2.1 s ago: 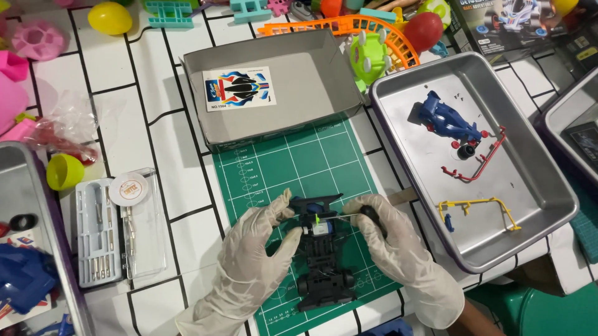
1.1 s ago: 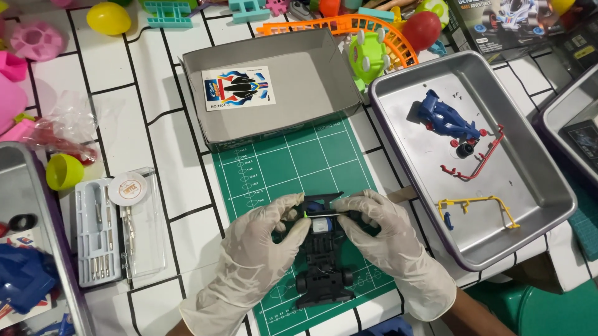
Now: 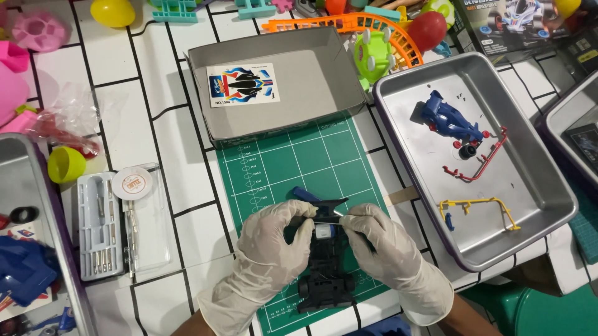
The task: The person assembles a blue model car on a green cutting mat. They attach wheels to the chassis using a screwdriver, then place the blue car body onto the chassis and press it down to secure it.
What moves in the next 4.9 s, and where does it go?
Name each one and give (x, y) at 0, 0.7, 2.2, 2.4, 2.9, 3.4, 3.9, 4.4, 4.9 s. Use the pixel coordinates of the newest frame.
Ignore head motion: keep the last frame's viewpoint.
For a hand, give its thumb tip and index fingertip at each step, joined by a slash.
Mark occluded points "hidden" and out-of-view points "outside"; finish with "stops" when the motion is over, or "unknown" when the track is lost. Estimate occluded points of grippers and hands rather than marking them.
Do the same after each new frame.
black model car chassis: (324, 257) (311, 254) (313, 255) (312, 255) (312, 254) (311, 253) (311, 255) (310, 260) (334, 253)
black wheel with metal axle: (353, 226) (382, 230) (369, 228) (357, 226) (349, 225) (349, 220) (346, 222) (345, 223) (350, 204)
left hand: (310, 223)/(314, 212) (300, 216)/(305, 206) (306, 221)/(306, 209) (306, 221)/(306, 210) (303, 220)/(305, 210) (303, 220)/(301, 212) (300, 224)/(299, 216) (288, 232)/(302, 220) (308, 233)/(306, 230)
right hand: (348, 225)/(346, 222) (370, 231)/(367, 219) (354, 229)/(356, 218) (342, 235)/(350, 213) (341, 234)/(341, 214) (357, 232)/(356, 207) (348, 234)/(353, 219) (344, 236)/(352, 214) (351, 215)/(355, 196)

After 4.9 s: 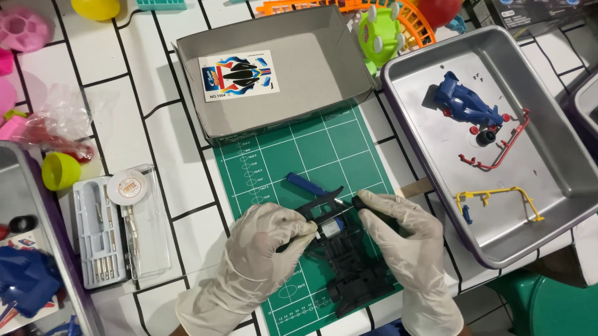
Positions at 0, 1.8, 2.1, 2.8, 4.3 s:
black model car chassis: (343, 252) (340, 260) (342, 261) (347, 273) (332, 270)
black wheel with metal axle: (359, 203) (345, 214) (344, 214) (350, 228) (354, 280)
black wheel: (485, 138) (485, 138) (485, 138) (485, 138) (510, 182)
left hand: (315, 233)/(312, 230) (312, 234)/(303, 240) (297, 255)/(306, 236) (322, 281)/(314, 232) (358, 307)/(333, 230)
right hand: (360, 214)/(363, 193) (347, 226)/(356, 205) (346, 226)/(349, 205) (576, 170)/(554, 150) (512, 200)/(518, 183)

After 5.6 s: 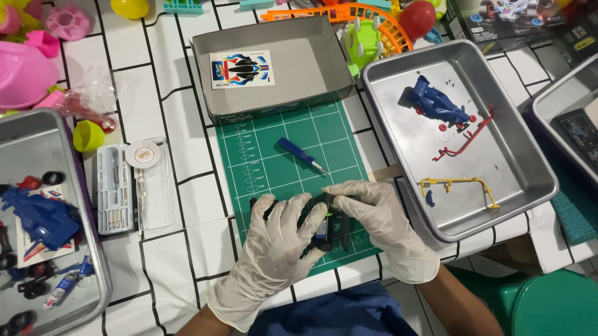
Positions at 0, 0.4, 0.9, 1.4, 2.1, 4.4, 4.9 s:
black model car chassis: (306, 228) (306, 228) (306, 225) (305, 225) (305, 226) (292, 234) (292, 234)
black wheel: (327, 199) (323, 198) (323, 198) (320, 197) (320, 197) (318, 212) (318, 212)
left hand: (324, 250)/(321, 203) (324, 251)/(319, 205) (324, 256)/(311, 198) (320, 256)/(312, 200) (319, 254)/(313, 200) outside (299, 304)/(260, 216)
right hand: (335, 201)/(330, 193) (331, 212)/(322, 193) (325, 260)/(316, 188) (317, 243)/(311, 192) (315, 239)/(311, 193) (312, 265)/(311, 194) (473, 223)/(468, 201)

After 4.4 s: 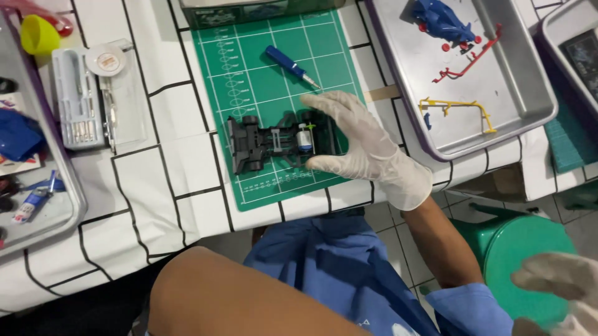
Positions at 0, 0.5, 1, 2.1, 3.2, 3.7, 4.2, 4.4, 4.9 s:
black model car chassis: (278, 142) (278, 142) (293, 134) (290, 131) (289, 126) (292, 130) (285, 131) (285, 129) (291, 131)
black wheel with metal axle: (306, 161) (306, 161) (323, 124) (320, 138) (321, 144) hidden hidden hidden (329, 148)
black wheel: (306, 117) (306, 117) (300, 89) (310, 93) (319, 100) (325, 104) stops
blue car body shell: (441, 21) (441, 21) (441, 21) (441, 21) (518, 18) (352, 131) (307, 122) (307, 122) (375, 128)
left hand: (506, 303)/(498, 268) (290, 208)/(248, 107) (312, 196)/(250, 125) (270, 179)/(243, 109) (260, 164)/(242, 92) (275, 175)/(253, 94) (271, 169)/(250, 97) (269, 165)/(249, 95) (270, 170)/(249, 97)
right hand: (304, 169)/(306, 94) (476, 131)/(473, 106) (441, 123)/(439, 105) (516, 59)/(510, 39) (555, 4)/outside (349, 134)/(364, 93) (297, 131)/(312, 87) (300, 136)/(316, 93) (372, 143)/(388, 110)

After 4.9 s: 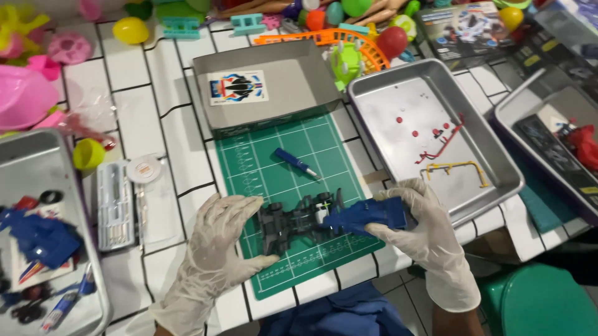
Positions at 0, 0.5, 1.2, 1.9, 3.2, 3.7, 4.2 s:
blue car body shell: (368, 216) (383, 222) stops
small blue plastic part: (421, 191) (421, 191) (322, 254) (295, 265) (281, 257) (275, 242) (270, 229)
left hand: (282, 260)/(262, 200) (281, 256)/(265, 198) (317, 274)/(308, 246) (292, 265)/(294, 270) (279, 262)/(267, 245) (284, 272)/(282, 251) (276, 254)/(244, 216)
right hand: (368, 233)/(378, 201) (442, 197)/(439, 183) (328, 261)/(337, 250) (295, 262)/(294, 250) (287, 259)/(285, 239) (284, 266)/(278, 241) (275, 232)/(259, 215)

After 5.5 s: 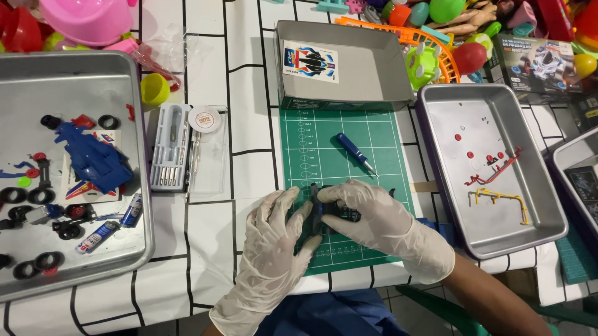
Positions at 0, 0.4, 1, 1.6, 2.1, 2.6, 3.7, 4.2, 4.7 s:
black model car chassis: (344, 211) (344, 209) (354, 212) (362, 212) (369, 212) (358, 211) (354, 211) stops
black wheel with metal axle: hidden hidden (382, 232) (397, 233) hidden hidden hidden hidden hidden
blue car body shell: (434, 229) (434, 229) (434, 229) (429, 237) (450, 240) (391, 211) (368, 211) (365, 210) (370, 210)
small blue plastic part: (317, 211) (316, 210) (322, 210) (325, 211) (332, 211) (329, 209) (326, 210) (323, 211) (321, 210)
left hand: (319, 236)/(307, 205) (321, 238)/(309, 208) (320, 252)/(320, 202) (325, 239)/(342, 209) (332, 248)/(336, 185) (327, 243)/(329, 177) (331, 238)/(320, 178) (332, 238)/(321, 175) (321, 231)/(319, 189)
right hand: (323, 220)/(320, 199) (322, 220)/(323, 203) (420, 234)/(418, 203) (433, 254)/(437, 221) (451, 270)/(457, 231) (389, 236)/(400, 200) (379, 233)/(374, 203) (376, 225)/(369, 200) (380, 229)/(376, 202)

